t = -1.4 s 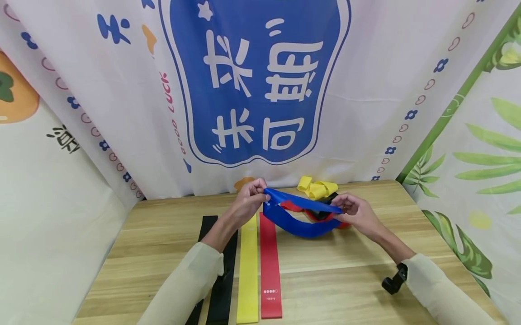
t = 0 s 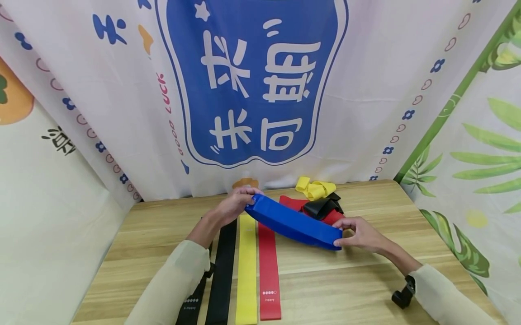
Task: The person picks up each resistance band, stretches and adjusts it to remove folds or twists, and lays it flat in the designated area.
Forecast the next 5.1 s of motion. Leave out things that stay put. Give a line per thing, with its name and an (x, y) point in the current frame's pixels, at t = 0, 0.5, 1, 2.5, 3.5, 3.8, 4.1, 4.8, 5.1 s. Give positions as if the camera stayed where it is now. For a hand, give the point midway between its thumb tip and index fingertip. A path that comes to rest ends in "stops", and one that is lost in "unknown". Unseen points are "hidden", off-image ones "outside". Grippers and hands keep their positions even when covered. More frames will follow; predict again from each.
blue resistance band: (293, 224) (295, 227) (296, 229) (296, 227) (297, 234) (297, 235) (296, 236) (294, 246) (294, 251)
left hand: (254, 200) (261, 205) (265, 211) (258, 193) (262, 191) (263, 189) (265, 188) (271, 197) (274, 201)
right hand: (326, 236) (328, 236) (327, 238) (328, 253) (321, 263) (320, 267) (316, 272) (303, 272) (299, 289)

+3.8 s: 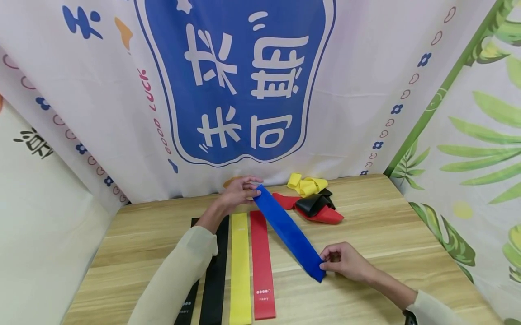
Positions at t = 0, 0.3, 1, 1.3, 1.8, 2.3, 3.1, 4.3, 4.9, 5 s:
blue resistance band: (290, 233) (288, 235) (287, 244) (287, 249) (285, 254) (282, 256) (280, 257) (281, 262) stops
left hand: (255, 187) (256, 187) (262, 196) (266, 199) (267, 203) (266, 206) (267, 208) (280, 203) (290, 205) (291, 205)
right hand: (312, 264) (309, 270) (295, 270) (292, 288) (285, 295) (280, 297) (279, 300) (293, 266) (314, 229) (316, 227)

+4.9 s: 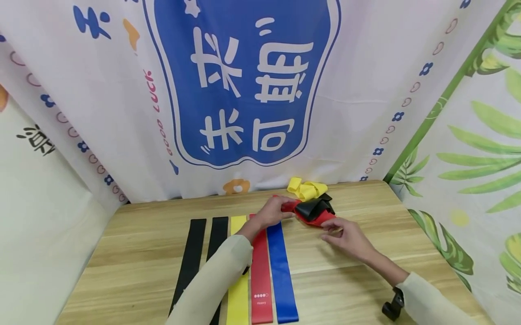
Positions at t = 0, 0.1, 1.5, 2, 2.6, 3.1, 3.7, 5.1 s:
red resistance band: (309, 221) (309, 221) (310, 224) (311, 217) (309, 212) (308, 204) (306, 201) (312, 201)
left hand: (290, 209) (291, 209) (287, 205) (286, 199) (281, 195) (280, 184) (277, 183) (275, 172)
right hand: (314, 233) (316, 231) (315, 215) (317, 209) (322, 208) (327, 204) (326, 206) (338, 191)

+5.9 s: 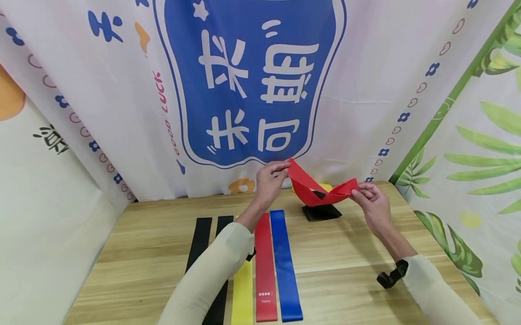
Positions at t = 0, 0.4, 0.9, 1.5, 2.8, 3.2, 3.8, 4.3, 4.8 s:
red resistance band: (317, 195) (312, 197) (309, 198) (304, 204) (300, 210) (300, 209) (298, 212) (298, 222) (299, 238)
left hand: (282, 166) (274, 167) (269, 169) (264, 172) (258, 175) (257, 176) (257, 177) (263, 182) (274, 192)
right hand: (347, 189) (338, 199) (337, 204) (331, 212) (324, 231) (326, 233) (324, 240) (316, 252) (310, 276)

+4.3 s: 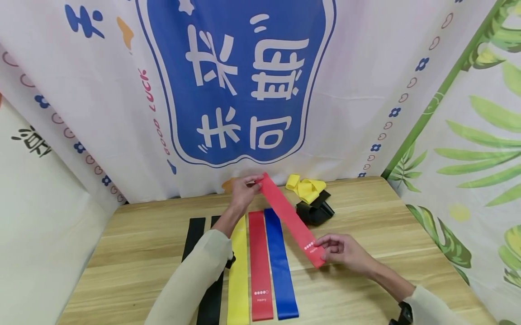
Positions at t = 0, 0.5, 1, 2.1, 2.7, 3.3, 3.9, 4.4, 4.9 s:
red resistance band: (292, 220) (293, 237) (296, 246) (297, 255) (297, 257) (297, 258) stops
left hand: (256, 181) (268, 190) (276, 199) (279, 207) (280, 209) (280, 211) (290, 202) (298, 206) (300, 208)
right hand: (311, 250) (305, 273) (304, 288) (300, 294) (299, 299) (299, 300) (306, 268) (321, 228) (325, 204)

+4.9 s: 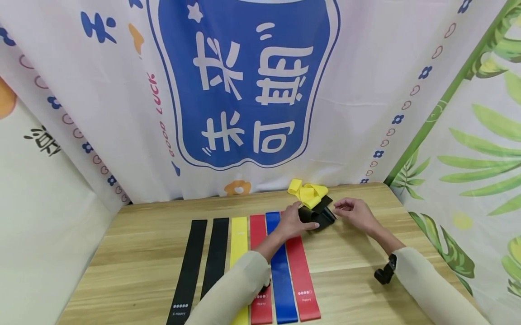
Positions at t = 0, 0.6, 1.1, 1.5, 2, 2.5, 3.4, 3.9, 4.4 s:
left hand: (302, 212) (302, 213) (301, 216) (300, 216) (300, 217) (299, 217) (305, 213) (310, 215) (313, 215)
right hand: (327, 209) (323, 200) (320, 200) (320, 199) (321, 198) (324, 196) (326, 189) (328, 183) (332, 178)

